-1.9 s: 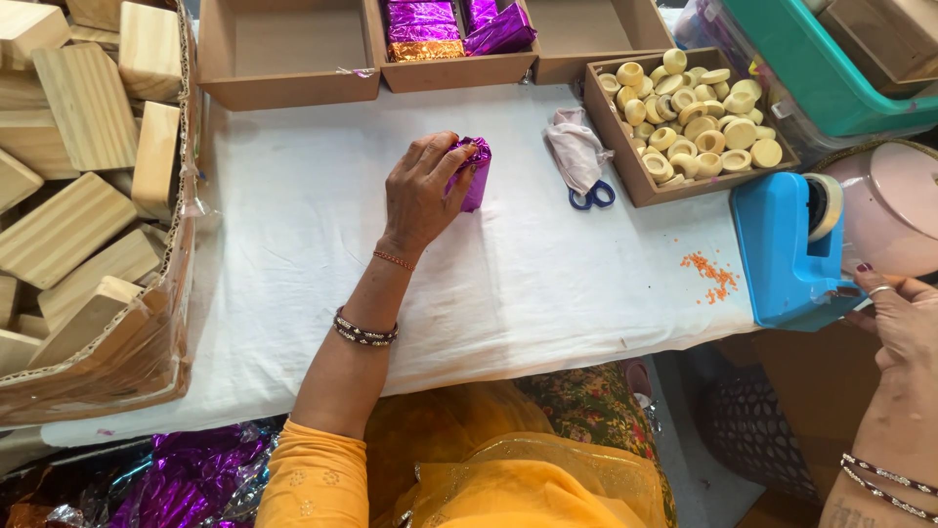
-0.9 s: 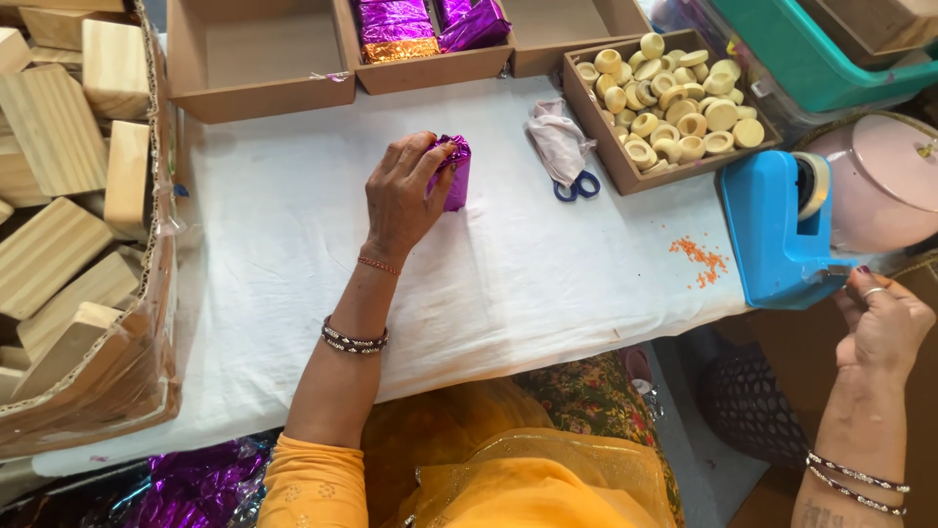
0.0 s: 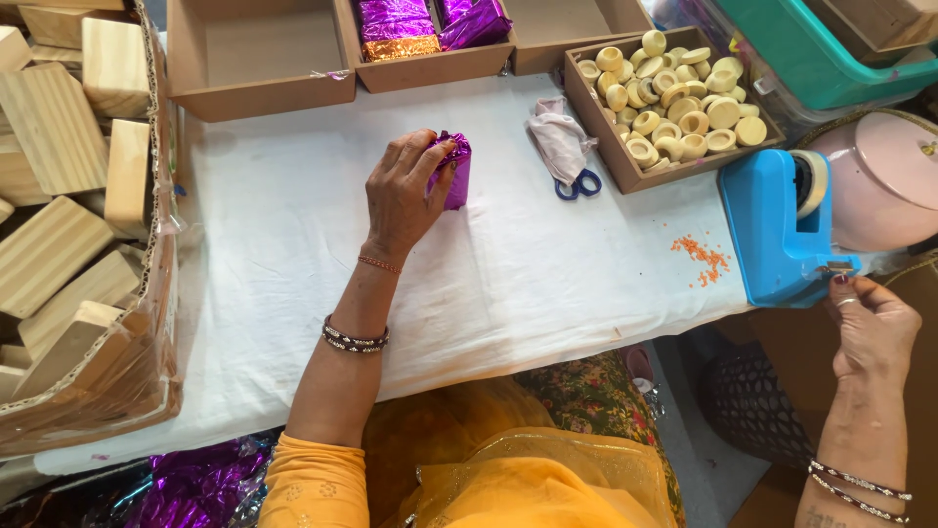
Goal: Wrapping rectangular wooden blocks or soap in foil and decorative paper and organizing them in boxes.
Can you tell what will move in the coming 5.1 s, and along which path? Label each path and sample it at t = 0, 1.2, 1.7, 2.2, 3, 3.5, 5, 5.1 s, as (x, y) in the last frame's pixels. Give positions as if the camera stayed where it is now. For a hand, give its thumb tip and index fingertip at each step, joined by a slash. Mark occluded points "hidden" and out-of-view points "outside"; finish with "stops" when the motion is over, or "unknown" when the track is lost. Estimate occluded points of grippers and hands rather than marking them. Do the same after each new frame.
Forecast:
purple foil-wrapped block: (454, 172) (407, 185) (383, 201) (352, 201) (344, 196) (354, 191) (406, 162) (407, 164)
left hand: (449, 161)/(447, 144) (453, 159)/(449, 148) (454, 167)/(450, 154) (453, 170)/(446, 160) (457, 176)/(455, 150) (456, 180)/(444, 142) (403, 138)/(409, 130) (413, 142)/(410, 133)
right hand: (836, 281)/(833, 283) (838, 299)/(844, 304) (557, 197)/(549, 186) (464, 152)/(464, 148) (467, 158)/(480, 157) (511, 135)/(495, 154) (471, 169)/(474, 137) (474, 169)/(474, 136)

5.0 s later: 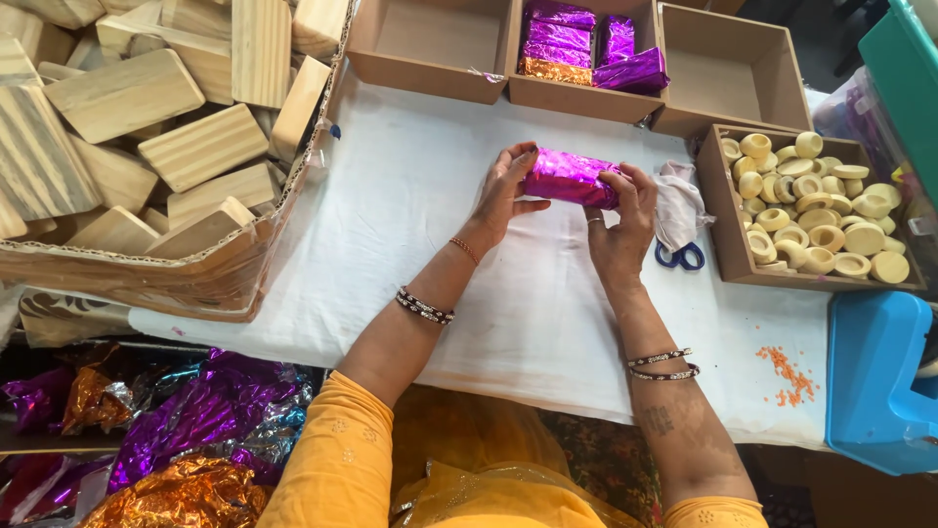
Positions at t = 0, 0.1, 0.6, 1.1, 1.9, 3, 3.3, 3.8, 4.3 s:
purple foil-wrapped block: (570, 177) (571, 179) (570, 183) (566, 186) (571, 145) (646, 54) (557, 7) stops
left hand: (532, 151)/(536, 145) (539, 157)/(536, 149) (538, 177)/(534, 146) (533, 175)/(531, 148) (537, 159)/(514, 134) (574, 279)/(593, 248) (577, 286)/(597, 261) (555, 254)/(567, 230) (525, 207)/(529, 195)
right hand: (585, 201)/(602, 171) (588, 202)/(603, 171) (628, 184)/(604, 187) (655, 190)/(604, 184) (613, 156)/(619, 145) (686, 68)/(690, 74) (721, 57)/(718, 67) (714, 192)/(714, 190) (756, 377)/(765, 357)

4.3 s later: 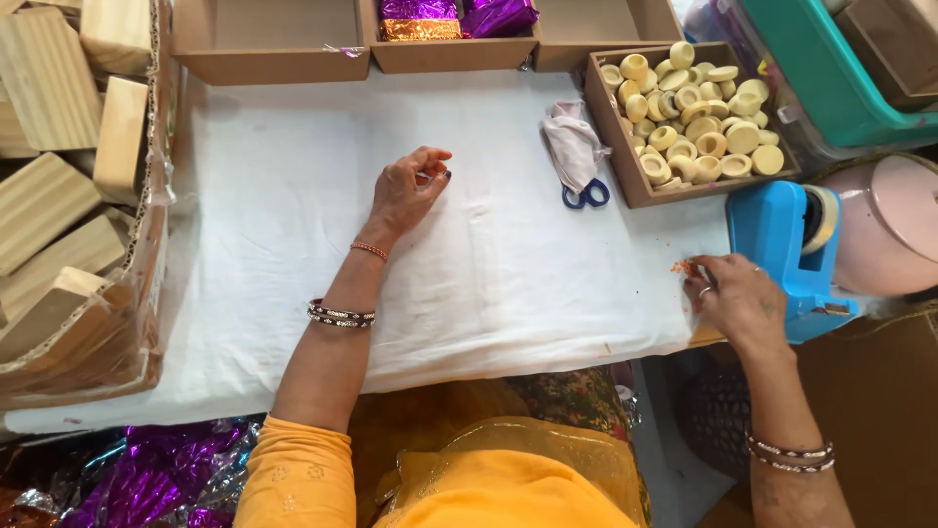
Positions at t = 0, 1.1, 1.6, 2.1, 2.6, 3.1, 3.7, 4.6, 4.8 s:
pale pink cloth rag: (573, 145) (573, 145) (573, 145) (573, 145) (573, 145) (575, 114) (472, 137) (460, 151) (461, 150)
left hand: (447, 173)/(449, 159) (452, 175)/(455, 160) (458, 176)/(461, 161) (459, 175)/(464, 163) (458, 175)/(462, 162) (457, 176)/(460, 160) (441, 178)/(439, 161) (432, 330)/(428, 274) (298, 281)/(282, 235)
right hand: (691, 282)/(696, 263) (583, 337)/(578, 360) (670, 444)/(667, 403) (663, 434)/(634, 400) (587, 341)/(565, 375) (517, 144)/(535, 113) (486, 166)/(482, 132) (472, 168)/(465, 141) (473, 168)/(468, 143)

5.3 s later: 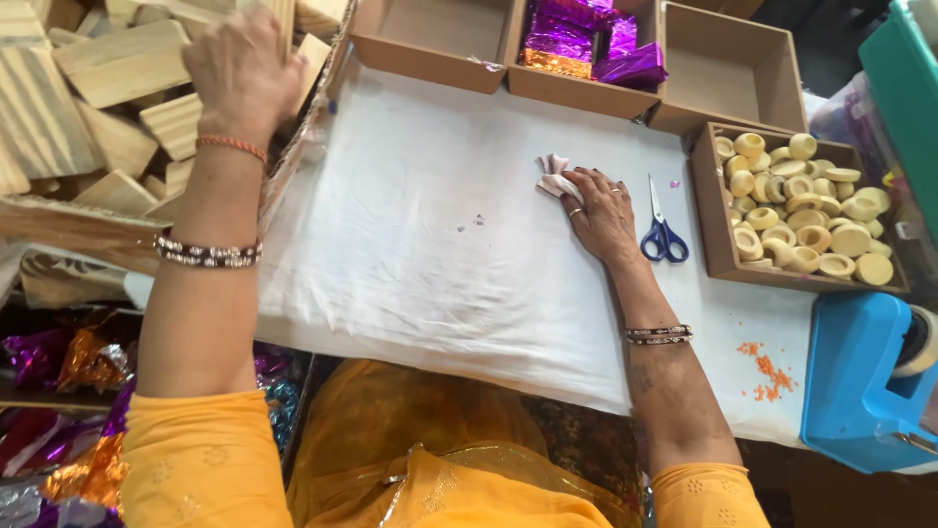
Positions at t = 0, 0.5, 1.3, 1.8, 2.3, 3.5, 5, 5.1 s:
pale pink cloth rag: (557, 177) (560, 179) (579, 173) (610, 138) (606, 168) (583, 171) (649, 137) (583, 140)
bare striped wooden block: (268, 21) (259, 9) (533, 155) (566, 195) (574, 203) (567, 208) (580, 208) (559, 204)
left hand: (306, 69)/(272, 47) (288, 44)/(221, 8) (533, 174)/(523, 122) (560, 229)/(543, 184) (566, 236)/(552, 192) (563, 241)/(553, 193) (574, 227)/(558, 189) (570, 216)/(558, 193)
right hand: (565, 199)/(567, 174) (566, 201)/(567, 177) (586, 189)/(590, 174) (607, 174)/(620, 145) (618, 176)/(622, 170) (593, 184)/(601, 173) (625, 173)/(639, 148) (576, 189)/(583, 164)

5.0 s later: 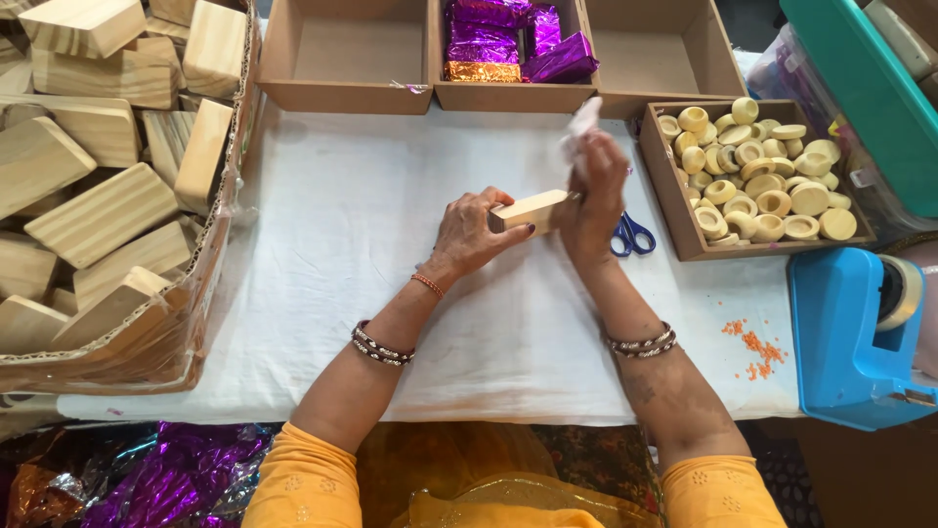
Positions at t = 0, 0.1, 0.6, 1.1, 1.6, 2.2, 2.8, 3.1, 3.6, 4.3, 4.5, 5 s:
pale pink cloth rag: (583, 132) (517, 148) (577, 151) (548, 161) (505, 176) (492, 183) (504, 188) (558, 163) (517, 178) (519, 179) (564, 161) (520, 177)
bare striped wooden block: (531, 213) (509, 212) (529, 198) (522, 201) (504, 211) (509, 205) (506, 209) (531, 204) (514, 207) (514, 207) (528, 208) (513, 208)
left hand: (528, 233)/(506, 197) (523, 222)/(506, 201) (522, 228)/(507, 193) (522, 227)/(508, 198) (505, 210)/(493, 193) (508, 232)/(497, 188) (511, 219)/(502, 192) (528, 232)/(512, 199) (519, 230)/(502, 207) (522, 226)/(504, 199) stops
right hand: (567, 172)/(576, 145) (521, 197)/(522, 172) (577, 161)/(583, 147) (553, 167)/(554, 163) (518, 187)/(517, 173) (508, 203)/(499, 176) (519, 186)/(517, 182) (573, 159)/(569, 166) (529, 177)/(529, 176) (533, 177)/(534, 177) (577, 160)/(572, 168) (528, 180)/(526, 175)

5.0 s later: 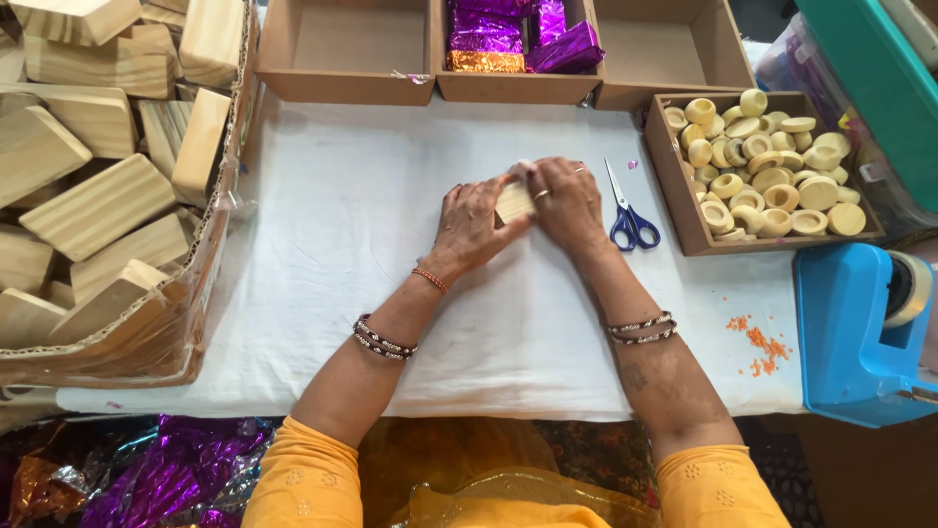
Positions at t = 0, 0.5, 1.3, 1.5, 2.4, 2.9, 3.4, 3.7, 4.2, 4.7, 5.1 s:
pale pink cloth rag: (525, 169) (490, 186) (511, 170) (539, 161) (571, 150) (564, 153) (473, 177) (549, 154) (504, 173) (511, 139) (561, 148)
bare striped wooden block: (517, 201) (531, 194) (514, 202) (529, 201) (532, 196) (511, 181) (539, 193) (525, 202) (506, 204) (512, 199) (525, 186)
left hand: (522, 214)/(508, 182) (521, 234)/(506, 194) (515, 213)/(505, 187) (531, 229)/(515, 184) (525, 221)/(507, 191) (509, 207)/(488, 167) (505, 220)/(501, 201) (527, 230)/(511, 190) (513, 214)/(502, 188) stops
right hand: (533, 172)/(531, 166) (504, 195)/(497, 169) (524, 173)/(524, 163) (556, 157)/(553, 160) (578, 154)/(576, 145) (558, 179)/(559, 167) (500, 199)/(499, 175) (562, 161)/(563, 157) (517, 183)/(517, 169) (522, 188)/(524, 157) (567, 161)/(567, 149)

